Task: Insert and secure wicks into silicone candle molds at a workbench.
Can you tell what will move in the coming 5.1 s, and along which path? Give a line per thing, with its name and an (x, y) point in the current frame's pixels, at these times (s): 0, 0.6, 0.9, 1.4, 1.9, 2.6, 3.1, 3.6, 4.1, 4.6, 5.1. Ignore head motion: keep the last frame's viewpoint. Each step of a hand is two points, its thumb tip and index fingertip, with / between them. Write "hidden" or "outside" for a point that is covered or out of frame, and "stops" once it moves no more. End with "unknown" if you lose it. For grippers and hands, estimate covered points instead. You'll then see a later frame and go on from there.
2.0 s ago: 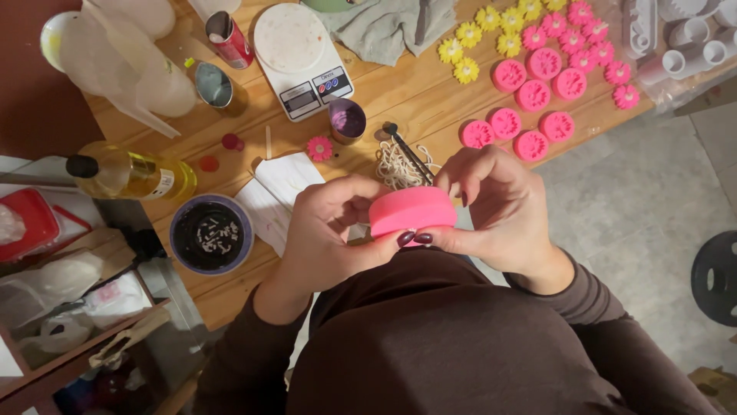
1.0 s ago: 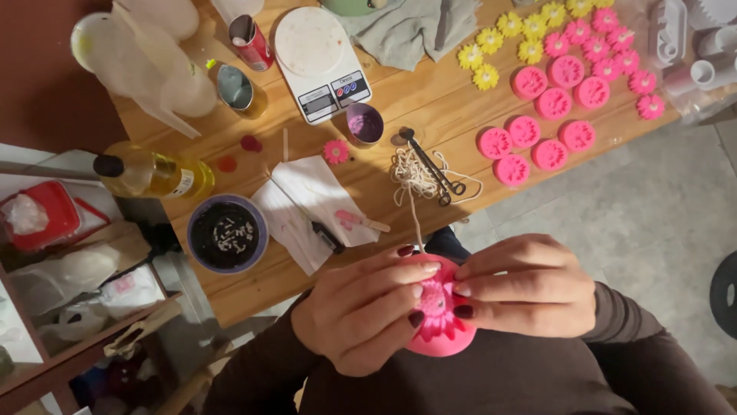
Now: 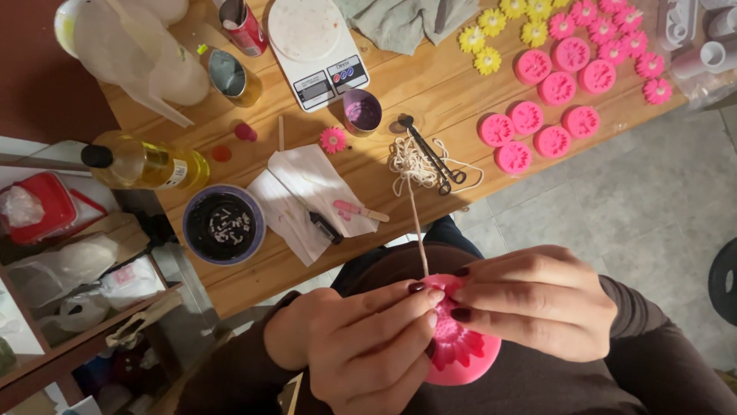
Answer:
pink silicone flower mold: (457, 331) (421, 234) (421, 226) (432, 229) (484, 284) (486, 310) (483, 311) (479, 306) (445, 244) (432, 225) (464, 270)
white wick string bundle: (417, 163) (416, 165) (414, 163) (414, 158) (403, 165) (406, 161) (411, 158) (412, 160) (411, 158) (407, 159) (401, 160)
left hand: (419, 347)/(422, 341) (417, 251)/(401, 235) (411, 246)/(397, 231) (420, 256)/(408, 236) (452, 328)/(461, 310) (449, 313)/(466, 306) (445, 334)/(464, 296) (446, 329)/(458, 296) (423, 285)/(424, 264) (412, 252)/(412, 229) (420, 287)/(425, 282)
right hand: (472, 324)/(470, 305) (442, 254)/(435, 214) (443, 238)/(436, 201) (440, 233)/(445, 194) (481, 291)/(515, 251) (487, 309)/(527, 288) (489, 313)/(516, 299) (495, 309)/(502, 285) (464, 264)/(483, 218) (450, 240)/(450, 188) (464, 267)/(492, 221)

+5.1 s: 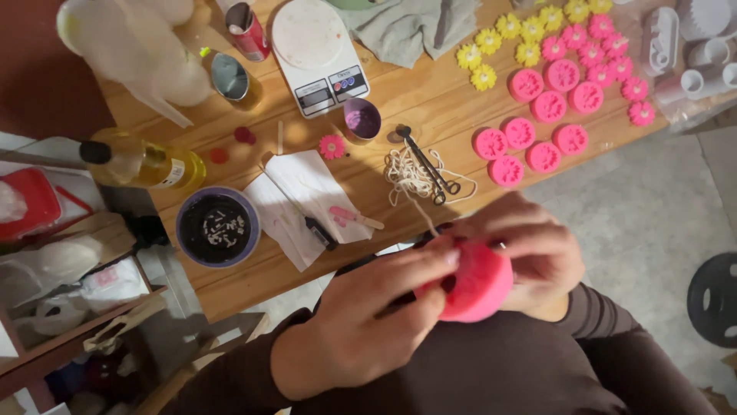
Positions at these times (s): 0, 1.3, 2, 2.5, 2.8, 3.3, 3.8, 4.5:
pink silicone flower mold: (470, 280) (463, 322) (457, 333) (455, 330) (460, 333) (458, 331) (461, 321) (445, 281)
left hand: (427, 296)/(432, 291) (424, 351)/(435, 328) (421, 366)/(420, 345) (424, 350)/(411, 328) (426, 346)/(427, 332) (423, 346)/(427, 330) (424, 349)/(431, 334) (421, 281)/(418, 279)
right hand: (469, 278)/(497, 234) (500, 333)/(500, 313) (496, 342)/(502, 326) (508, 332)/(503, 318) (478, 316)/(469, 305) (476, 308)/(471, 305) (483, 295)/(477, 294) (448, 265)/(444, 258)

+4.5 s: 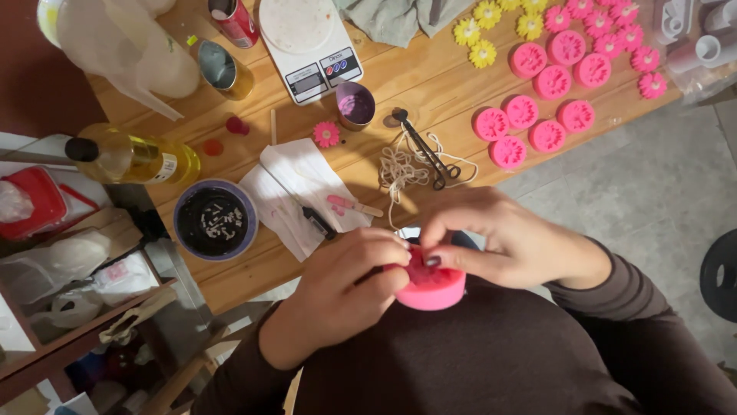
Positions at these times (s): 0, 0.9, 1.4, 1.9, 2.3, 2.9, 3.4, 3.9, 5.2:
pink silicone flower mold: (430, 279) (391, 145) (344, 153) (336, 172) (334, 180) (338, 182) (337, 184) (339, 183) (412, 146)
black wick trimmer scissors: (424, 148) (428, 147) (465, 162) (414, 208) (405, 205) (410, 209) (408, 210) (407, 208) (431, 133)
white wick string bundle: (405, 167) (455, 129) (438, 135) (434, 148) (421, 158) (437, 161) stops
left hand: (405, 279)/(400, 279) (386, 165)/(382, 156) (351, 155)/(346, 142) (336, 158)/(343, 155) (337, 170)/(340, 164) (344, 173)/(344, 168) (344, 171)/(342, 167) (344, 171)/(345, 167) (393, 163)/(394, 142)
right hand: (434, 262)/(429, 255) (447, 185)/(449, 169) (497, 186)/(489, 173) (479, 223)/(434, 234) (471, 224)/(431, 232) (465, 234)/(437, 234) (460, 238)/(436, 233) (448, 239)/(440, 232) (462, 154)/(453, 145)

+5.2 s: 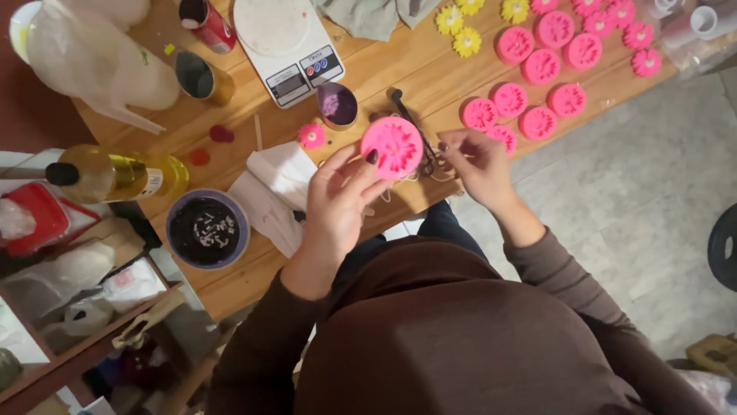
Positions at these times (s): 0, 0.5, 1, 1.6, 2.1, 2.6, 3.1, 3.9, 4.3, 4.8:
pink silicone flower mold: (391, 148) (391, 159) (372, 153) (383, 167) (387, 170) (388, 165) (383, 163) (342, 115) (370, 147) (406, 179)
black wick trimmer scissors: (416, 130) (412, 131) (475, 132) (468, 205) (466, 206) (460, 203) (456, 200) (421, 118) stops
left hand: (372, 166)/(373, 143) (389, 188)/(385, 161) (350, 167)/(359, 146) (377, 197)/(372, 166) (376, 202)/(371, 166) (379, 198)/(373, 163) (377, 191)/(371, 161) (320, 129)/(328, 113) (359, 177)/(353, 144) (390, 213)/(386, 182)
right hand: (449, 150)/(440, 141) (431, 174)/(437, 154) (499, 186)/(506, 161) (499, 263)/(532, 217) (497, 262)/(532, 219) (492, 257)/(519, 224) (484, 242)/(509, 227) (435, 155)/(444, 145) (427, 156)/(426, 149) (414, 183)/(414, 177)

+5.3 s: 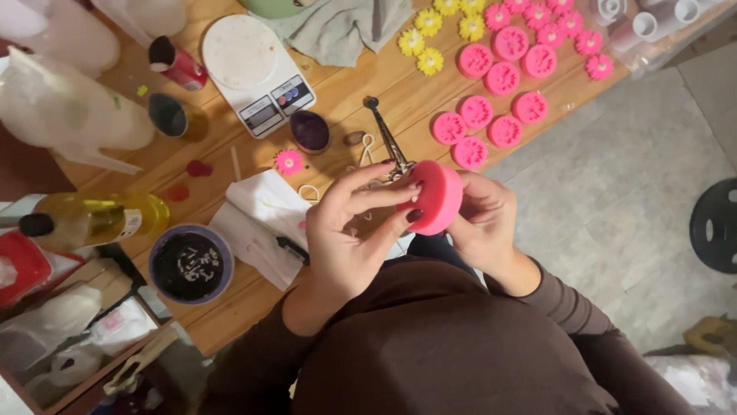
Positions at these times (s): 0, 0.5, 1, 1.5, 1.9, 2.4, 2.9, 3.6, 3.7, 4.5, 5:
pink silicone flower mold: (433, 197) (455, 170) (485, 128) (586, 94) (581, 73) stops
pink silicone flower mold: (530, 107) (530, 107) (530, 107) (530, 107) (530, 107) (547, 103) (513, 129) (328, 228) (327, 225) (347, 204) (424, 185)
white wick string bundle: (371, 164) (371, 164) (371, 164) (371, 164) (371, 164) (371, 164) (371, 164) (395, 157) (396, 155) (376, 172) (392, 161)
left hand: (410, 214)/(388, 162) (435, 167)/(427, 150) (473, 124)/(464, 106) (537, 94)/(535, 87) (457, 119)/(448, 109) (398, 179)/(398, 188) (335, 208)/(333, 182) (320, 234)/(322, 233) (308, 234)/(314, 224) (336, 223)/(338, 205) (411, 206)/(412, 177)
right hand: (434, 205)/(434, 182) (463, 166)/(462, 149) (505, 121)/(522, 108) (606, 97)/(608, 88) (597, 73)/(607, 60) (558, 93)/(564, 88) (531, 118)/(538, 112) (358, 187)/(346, 187) (356, 186)/(347, 184) (404, 160)/(395, 153) (482, 189)/(476, 188)

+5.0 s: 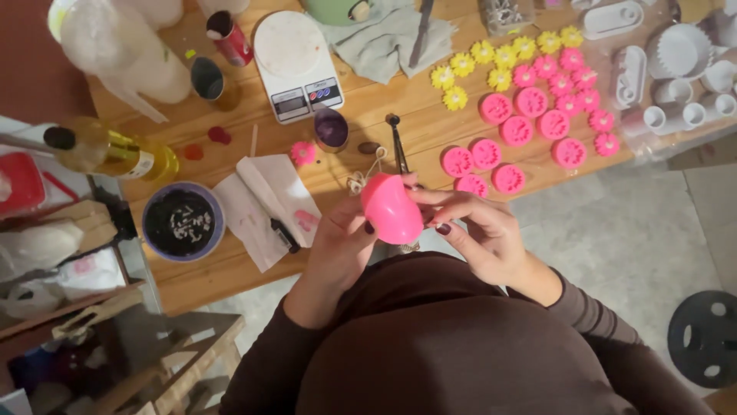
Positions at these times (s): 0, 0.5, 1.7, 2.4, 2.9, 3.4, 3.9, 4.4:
pink silicone flower mold: (391, 209) (409, 208) (421, 189) (440, 209) (433, 217) (293, 220) (302, 225) (317, 209)
white wick string bundle: (365, 179) (388, 162) (388, 153) (389, 170) (390, 172) (383, 179) (377, 176) (369, 184)
left hand: (372, 224)/(380, 197) (416, 238)/(413, 216) (400, 187)/(406, 167) (423, 220)/(420, 186) (421, 230)/(422, 202) (294, 227)/(279, 209) (298, 229)/(283, 214) (310, 215)/(298, 201)
right hand: (440, 222)/(434, 220) (473, 217)/(475, 210) (444, 204)/(451, 198) (458, 210)/(489, 168) (449, 224)/(462, 206) (434, 134)/(432, 128) (423, 129)/(423, 129) (423, 135)/(423, 129)

